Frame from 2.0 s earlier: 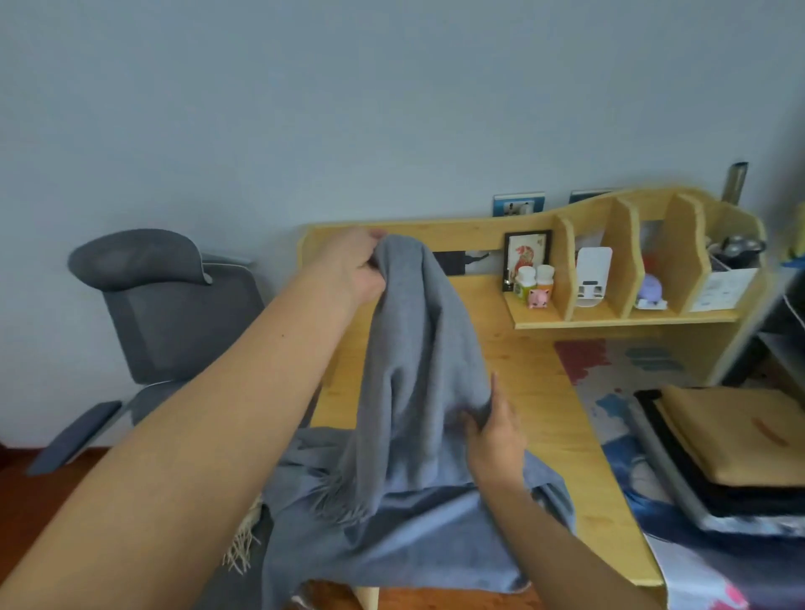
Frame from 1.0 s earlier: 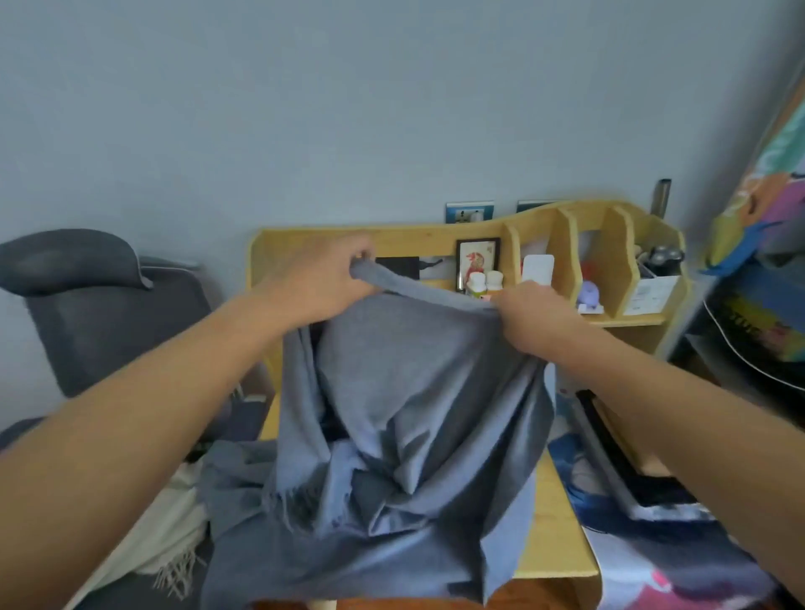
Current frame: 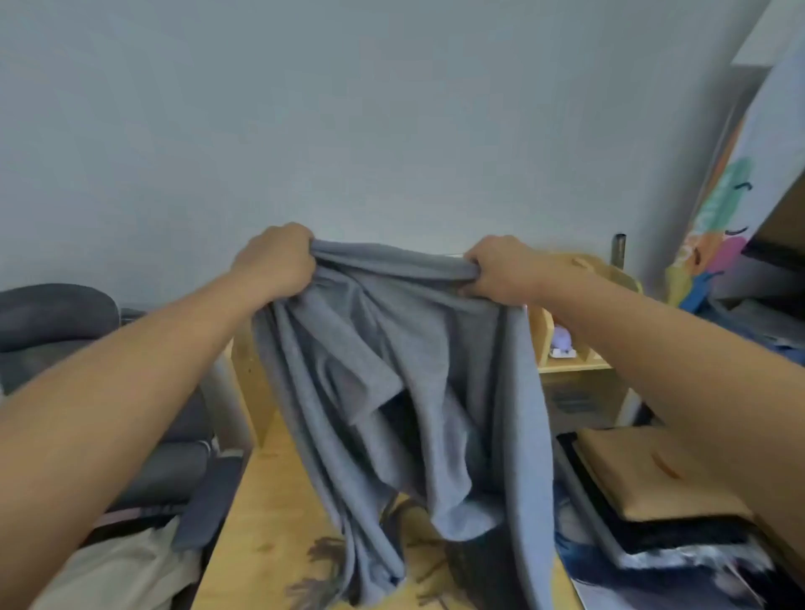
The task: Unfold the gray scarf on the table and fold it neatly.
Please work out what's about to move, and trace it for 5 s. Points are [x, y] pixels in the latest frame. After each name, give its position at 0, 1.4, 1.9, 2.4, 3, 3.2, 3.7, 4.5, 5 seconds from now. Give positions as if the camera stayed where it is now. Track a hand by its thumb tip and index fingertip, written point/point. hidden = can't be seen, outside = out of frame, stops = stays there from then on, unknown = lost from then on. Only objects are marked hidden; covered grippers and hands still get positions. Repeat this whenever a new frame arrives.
gray fringed scarf: [415, 390] [414, 548] [402, 543] [420, 332] [445, 472] [450, 491] [465, 486] [448, 491] [351, 531]
left hand: [299, 258]/[307, 261] [248, 468]/[241, 474] [275, 522]/[271, 525] [242, 297]/[245, 302] [312, 515]/[315, 514] [317, 512]/[320, 512] [317, 517]/[318, 519] [270, 595]/[284, 541] outside
right hand: [464, 286]/[473, 281] [624, 468]/[604, 472] [584, 538]/[572, 526] [677, 259]/[672, 261] [726, 481]/[746, 481] [663, 484]/[671, 495] [741, 467]/[762, 449] [385, 519]/[380, 505] outside

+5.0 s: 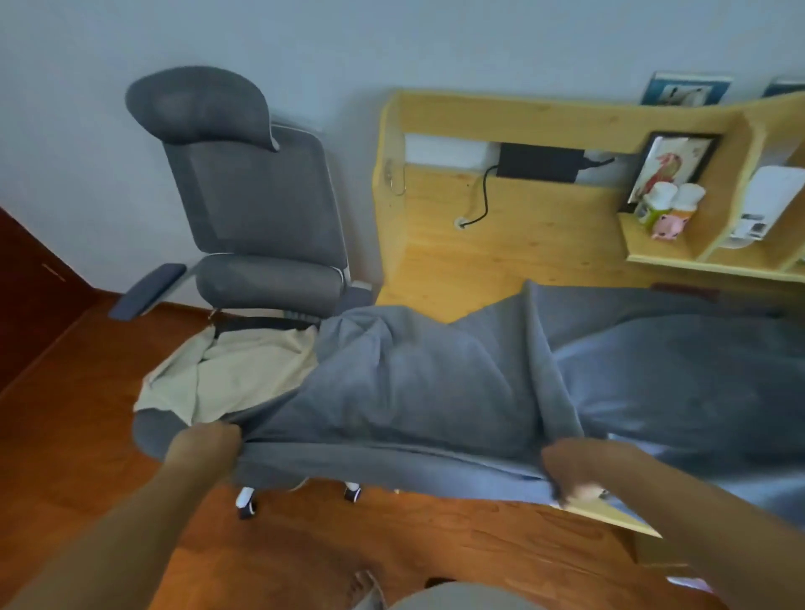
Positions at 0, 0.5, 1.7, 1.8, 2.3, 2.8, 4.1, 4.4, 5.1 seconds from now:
gray fringed scarf: [491, 390] [399, 188] [487, 385] [491, 394] [589, 398] [617, 389] [696, 425] [733, 443] [565, 399]
left hand: [230, 451]/[238, 443] [147, 22]/outside [219, 303]/[201, 292] [268, 262]/[248, 238] [509, 488]/[495, 438] [509, 415]/[505, 405] [658, 411]/[640, 412] [612, 379]/[630, 395] [408, 435]/[420, 434]
right hand: [558, 501]/[565, 491] [659, 226]/[660, 200] [504, 524]/[482, 529] [488, 498]/[472, 490] [650, 450]/[629, 448] [601, 390]/[584, 367] outside outside [582, 481]/[578, 451]

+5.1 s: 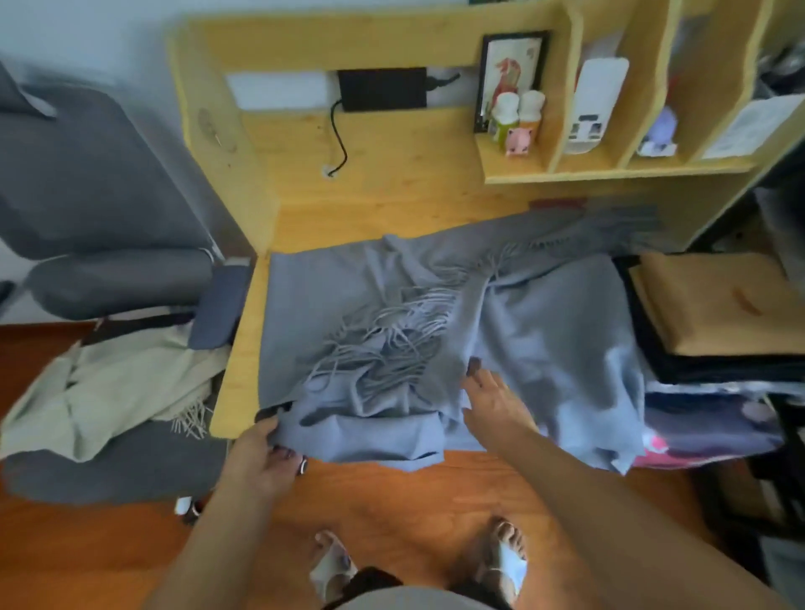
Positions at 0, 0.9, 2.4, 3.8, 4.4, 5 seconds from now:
gray fringed scarf: [440, 340] [440, 353] [428, 340] [429, 339] [478, 362] outside
left hand: [281, 418]/[294, 413] [264, 329]/[278, 334] [424, 382]/[411, 389] [438, 384]/[449, 365] [638, 63]/[677, 58] unknown
right hand: [469, 412]/[466, 385] [596, 293]/[587, 298] [431, 365]/[430, 365] [472, 381]/[463, 390] [653, 105]/[678, 48] outside

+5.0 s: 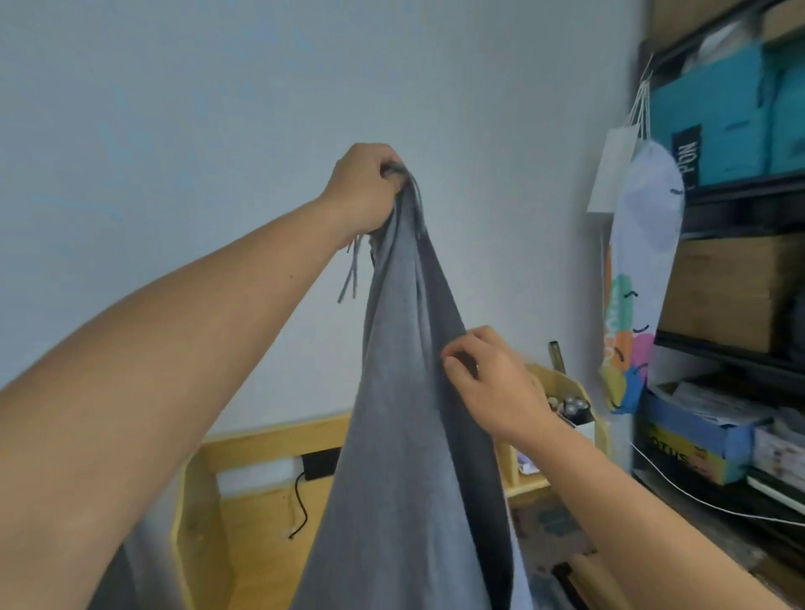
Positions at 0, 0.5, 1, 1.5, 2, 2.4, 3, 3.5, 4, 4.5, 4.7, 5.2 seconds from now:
gray fringed scarf: [409, 453] [376, 407] [391, 400] [375, 473] [318, 609] outside outside outside outside [284, 533] [287, 608] outside
left hand: [396, 175]/[403, 179] [296, 113]/[304, 116] [231, 207]/[236, 212] [139, 317]/[134, 322] [113, 500]/[116, 508] [109, 489]/[114, 496] [309, 536]/[300, 556] [117, 444]/[143, 434] [87, 419]/[118, 397] [74, 397]/[88, 384] [116, 524]/[135, 504] outside
right hand: [451, 359]/[443, 362] [411, 355]/[433, 380] [459, 278]/[468, 305] [388, 323]/[387, 333] [379, 453]/[370, 449] [377, 458]/[374, 478] [316, 538]/[315, 545] [408, 606]/[411, 589] outside [511, 413]/[510, 410] [526, 507]/[538, 530] outside

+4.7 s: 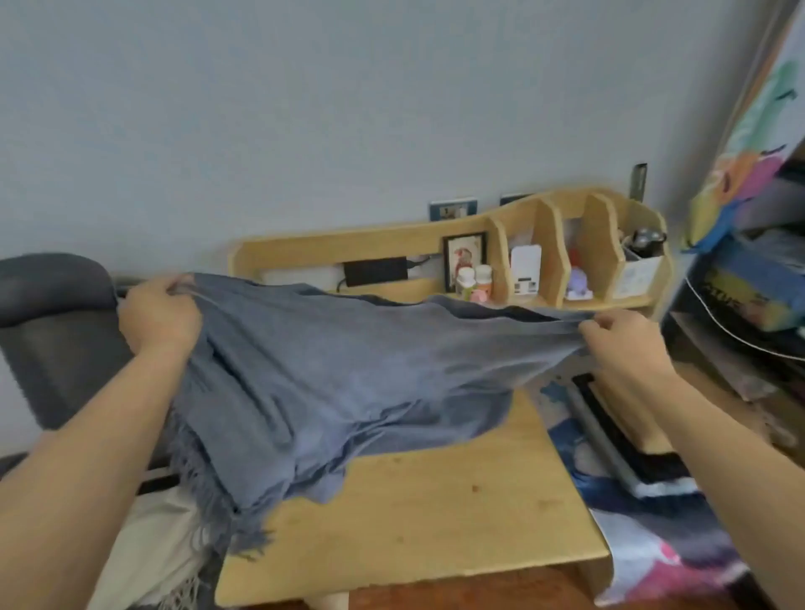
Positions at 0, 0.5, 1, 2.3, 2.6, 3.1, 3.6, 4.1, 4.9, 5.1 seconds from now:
gray fringed scarf: [346, 377] [414, 463] [413, 466] [352, 255] [376, 285] [390, 326] [409, 389] [424, 355] [344, 345] [340, 339]
left hand: [175, 293]/[190, 280] [258, 529]/[263, 526] [241, 558]/[246, 544] [31, 87]/[46, 96] [60, 139]/[34, 142] [383, 119]/[395, 98] [356, 206]/[353, 216] [428, 193]/[417, 208] [358, 123]/[310, 148] [332, 95]/[286, 130]
right hand: [589, 324]/[596, 345] [593, 475]/[599, 474] [634, 542]/[625, 515] outside outside [378, 91]/[389, 106] [504, 125]/[504, 132] [408, 151]/[416, 159] [384, 243]/[385, 225] [384, 237]/[377, 247]

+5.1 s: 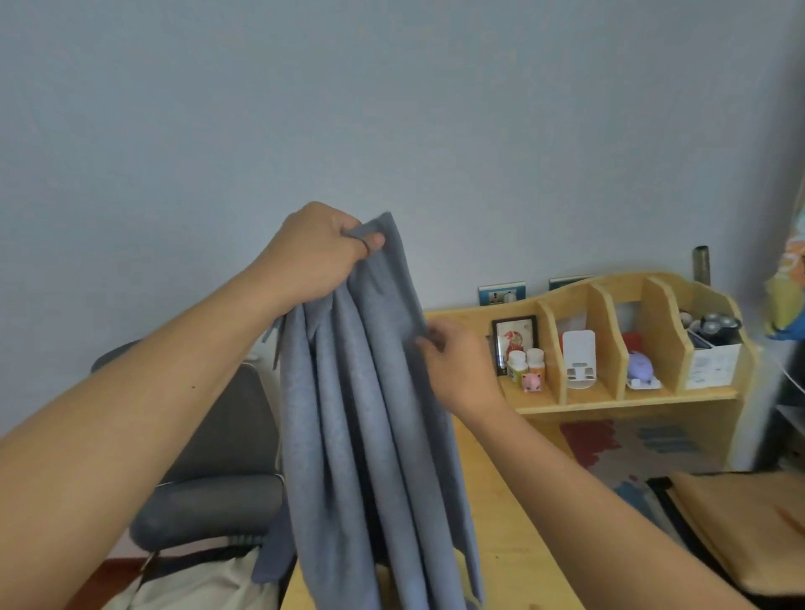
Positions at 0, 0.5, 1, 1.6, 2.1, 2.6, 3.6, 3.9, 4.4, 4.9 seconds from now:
gray fringed scarf: [377, 428] [395, 421] [384, 430] [368, 542] [386, 541] [418, 493] [404, 456] [410, 580] [411, 470] [317, 537]
left hand: [378, 235]/[342, 263] [383, 196]/[373, 220] [222, 250]/[224, 270] [10, 469]/[2, 495] [92, 329]/[120, 325] [191, 299]/[206, 292] [211, 302]/[213, 297] [229, 418]/[236, 415] [205, 289]/[205, 278] [97, 305]/[117, 303]
right hand: [422, 335]/[415, 344] [454, 448]/[464, 407] [612, 406]/[614, 396] [539, 404]/[517, 399] [564, 334]/[560, 333] [645, 267]/[641, 246] [527, 376]/[534, 362] [607, 532]/[634, 527] [586, 262]/[568, 259] [440, 417]/[451, 409]

